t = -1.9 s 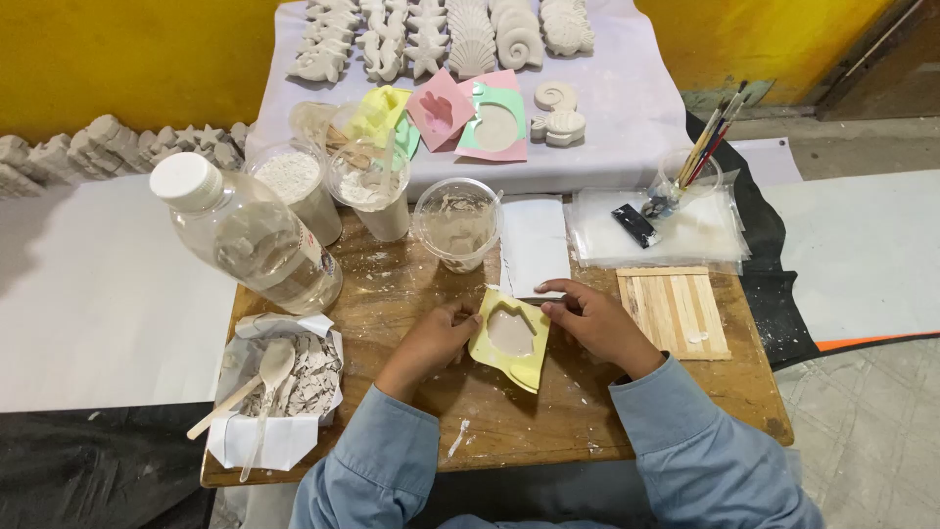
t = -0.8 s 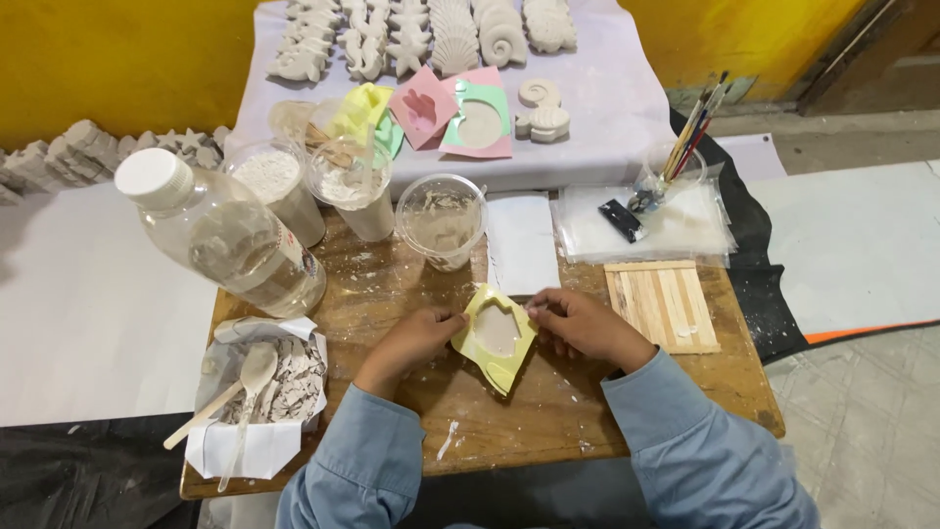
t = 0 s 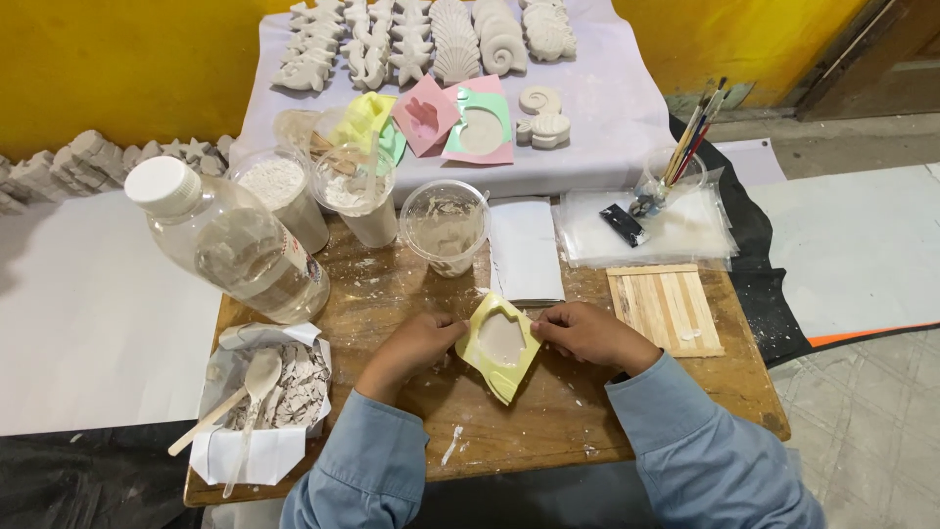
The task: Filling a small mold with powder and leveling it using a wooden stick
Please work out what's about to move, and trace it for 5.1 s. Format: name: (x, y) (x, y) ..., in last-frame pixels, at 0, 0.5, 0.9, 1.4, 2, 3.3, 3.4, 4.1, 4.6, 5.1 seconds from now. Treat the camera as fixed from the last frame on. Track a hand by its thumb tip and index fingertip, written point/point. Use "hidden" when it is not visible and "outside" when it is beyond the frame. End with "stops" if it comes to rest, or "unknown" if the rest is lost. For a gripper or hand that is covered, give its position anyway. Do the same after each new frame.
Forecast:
left hand: (468, 328)/(464, 345) (463, 328)/(462, 342) (465, 325)/(466, 339) (463, 336)/(462, 344) (461, 322)/(461, 322) (478, 345)/(470, 361) (473, 343)/(461, 355) (468, 329)/(466, 342) (474, 339)/(470, 354) (472, 336)/(468, 350)
right hand: (535, 325)/(542, 343) (531, 325)/(533, 339) (535, 318)/(536, 332) (533, 325)/(537, 336) (525, 305)/(515, 279) (539, 321)/(545, 339) (538, 324)/(545, 344) (547, 312)/(547, 330) stops

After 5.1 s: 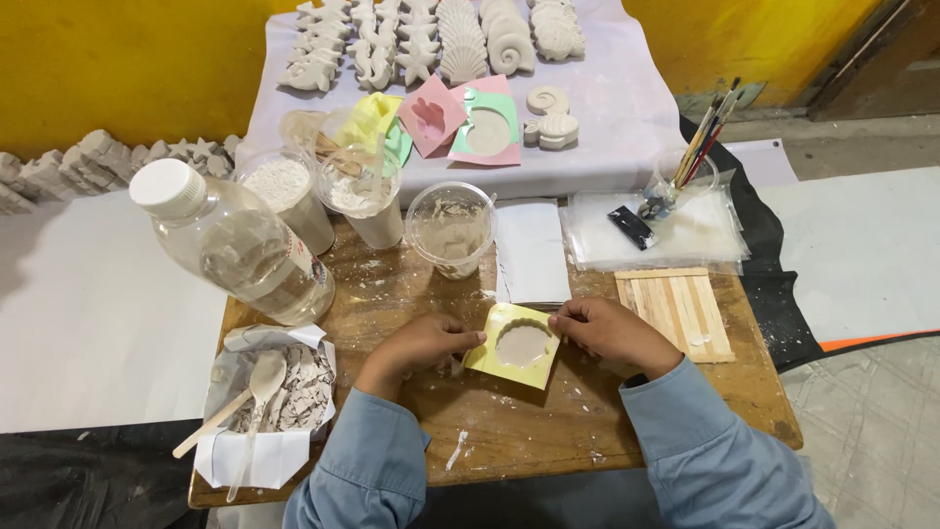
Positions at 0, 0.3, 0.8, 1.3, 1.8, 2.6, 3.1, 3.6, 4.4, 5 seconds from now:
square board of wooden craft sticks: (674, 314) (674, 314) (674, 314) (674, 314) (674, 314) (674, 314) (674, 314) (667, 339) (597, 355) (540, 438)
left hand: (479, 339)/(474, 353) (481, 337)/(477, 346) (484, 336)/(479, 352) (482, 339)/(474, 351) (478, 345)/(478, 353) (479, 340)/(474, 350) (479, 338)/(472, 353) (470, 339)/(470, 343) (481, 318)/(484, 317) (478, 292)/(422, 257)
right hand: (553, 322)/(554, 337) (560, 315)/(561, 329) (551, 326)/(554, 338) (551, 325)/(555, 342) (552, 327)/(557, 340) (552, 321)/(552, 333) (637, 313)/(676, 279) (712, 348)/(709, 332) (618, 395)/(634, 381) (634, 478)/(645, 471)

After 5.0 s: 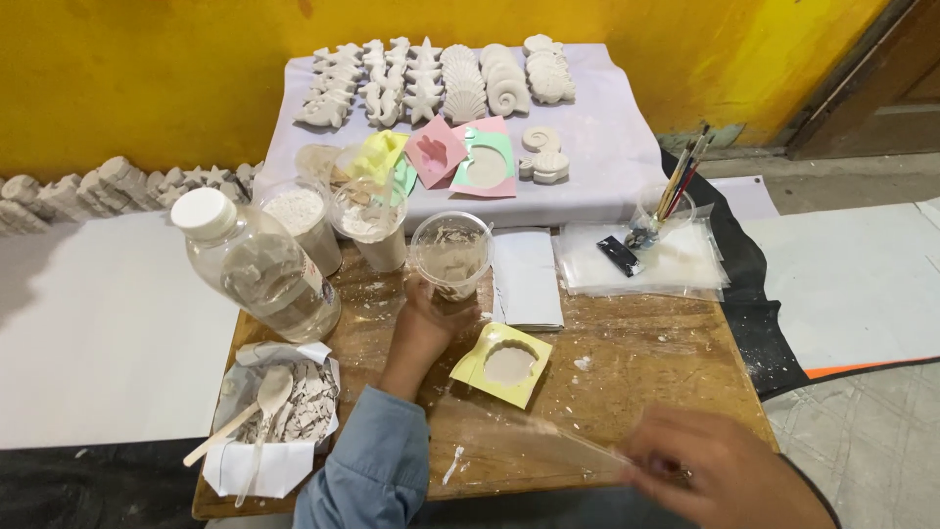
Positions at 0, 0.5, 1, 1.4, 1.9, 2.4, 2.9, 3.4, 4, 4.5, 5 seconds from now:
square board of wooden craft sticks: (536, 441) (600, 369) (586, 391) (617, 337) (584, 354) stops
clear plastic cup with plaster residue: (451, 257) (451, 220) stops
clear plastic cup holding wooden sticks: (326, 168) (326, 168) (326, 168) (326, 168) (326, 168) (326, 168) (314, 132) (314, 130) (307, 121) (307, 124) (295, 148)
left hand: (479, 310)/(427, 278) (471, 260)/(442, 244) (454, 297)/(454, 304) (486, 323)/(488, 324) (487, 337)/(482, 343) (480, 326)/(474, 339) (482, 330)/(478, 341) (484, 333)/(480, 344) (483, 338)/(469, 346) (486, 338)/(466, 346) (486, 336)/(478, 346)
right hand: (622, 477)/(632, 472) (651, 423)/(652, 426) (635, 431)/(634, 423) (664, 321)/(663, 320) (425, 147)/(420, 139) (352, 150)/(348, 142) (327, 103)/(335, 103) (330, 102)/(339, 107) (327, 96)/(331, 108) (337, 100)/(343, 115) (317, 83)/(333, 98)

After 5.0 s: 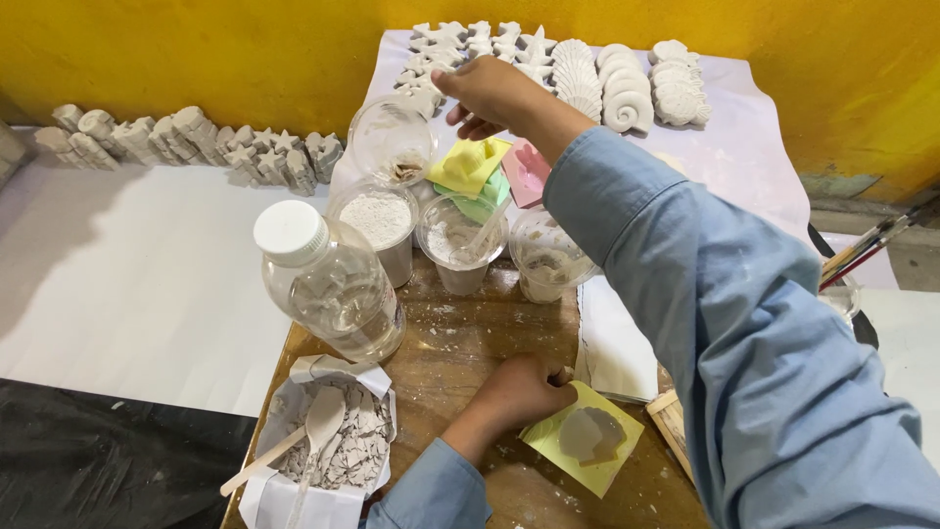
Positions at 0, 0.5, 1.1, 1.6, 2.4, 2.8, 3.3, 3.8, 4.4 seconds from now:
yellow silicone mold filled with plaster: (587, 435) (587, 437) (588, 436) (587, 435) (595, 412) (602, 423) (587, 424) stops
square board of wooden craft sticks: (670, 429) (670, 429) (670, 429) (670, 429) (670, 429) (744, 417) outside (649, 517) outside
clear plastic cup holding wooden sticks: (392, 144) (392, 144) (407, 122) (400, 120) (435, 132) stops
left hand: (569, 393)/(559, 403) (565, 394)/(541, 393) (566, 394)/(542, 394) (565, 393)/(539, 390) (580, 366)/(570, 380) (587, 383)/(582, 388) (568, 386)/(565, 386) stops
right hand: (434, 74)/(443, 90) (425, 135)/(426, 106) (440, 98)/(438, 82) (422, 89)/(443, 68) (752, 366)/(750, 336) (787, 466)/(840, 402) outside outside outside

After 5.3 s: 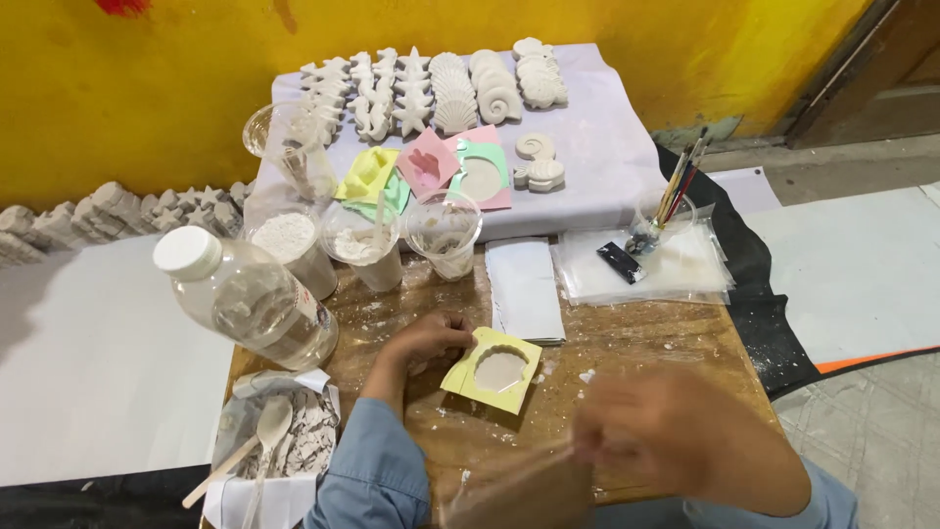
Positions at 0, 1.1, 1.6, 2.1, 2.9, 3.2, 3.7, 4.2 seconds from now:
square board of wooden craft sticks: (521, 492) (512, 485) (523, 356) (541, 299) (527, 344) (548, 320) (519, 419) (532, 481)
right hand: (588, 447)/(590, 454) (571, 465)/(594, 455) (576, 391)/(594, 399) (573, 356)/(593, 358) (576, 349)/(595, 359) (602, 343)/(615, 347) (584, 397)/(597, 399) (567, 457)/(578, 453)

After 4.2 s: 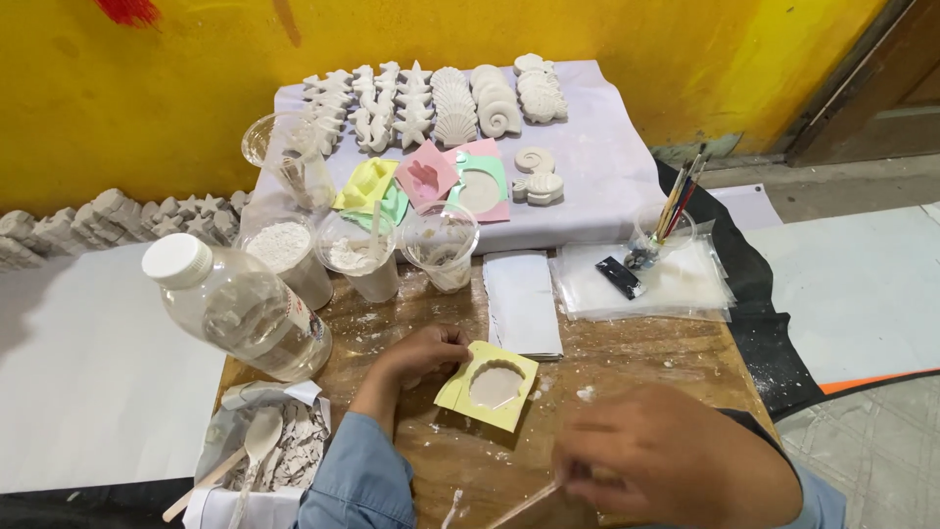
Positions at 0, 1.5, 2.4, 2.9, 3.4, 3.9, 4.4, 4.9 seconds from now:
square board of wooden craft sticks: (524, 506) (495, 432) (509, 367) (505, 497) (502, 386) (523, 331) (511, 507) (506, 347)
right hand: (560, 481)/(571, 477) (555, 407)/(566, 408) (562, 375)/(582, 372) (552, 458)/(565, 447) (566, 421)/(576, 420) (570, 358)/(562, 339) (563, 476)/(561, 474) (562, 394)/(581, 399)

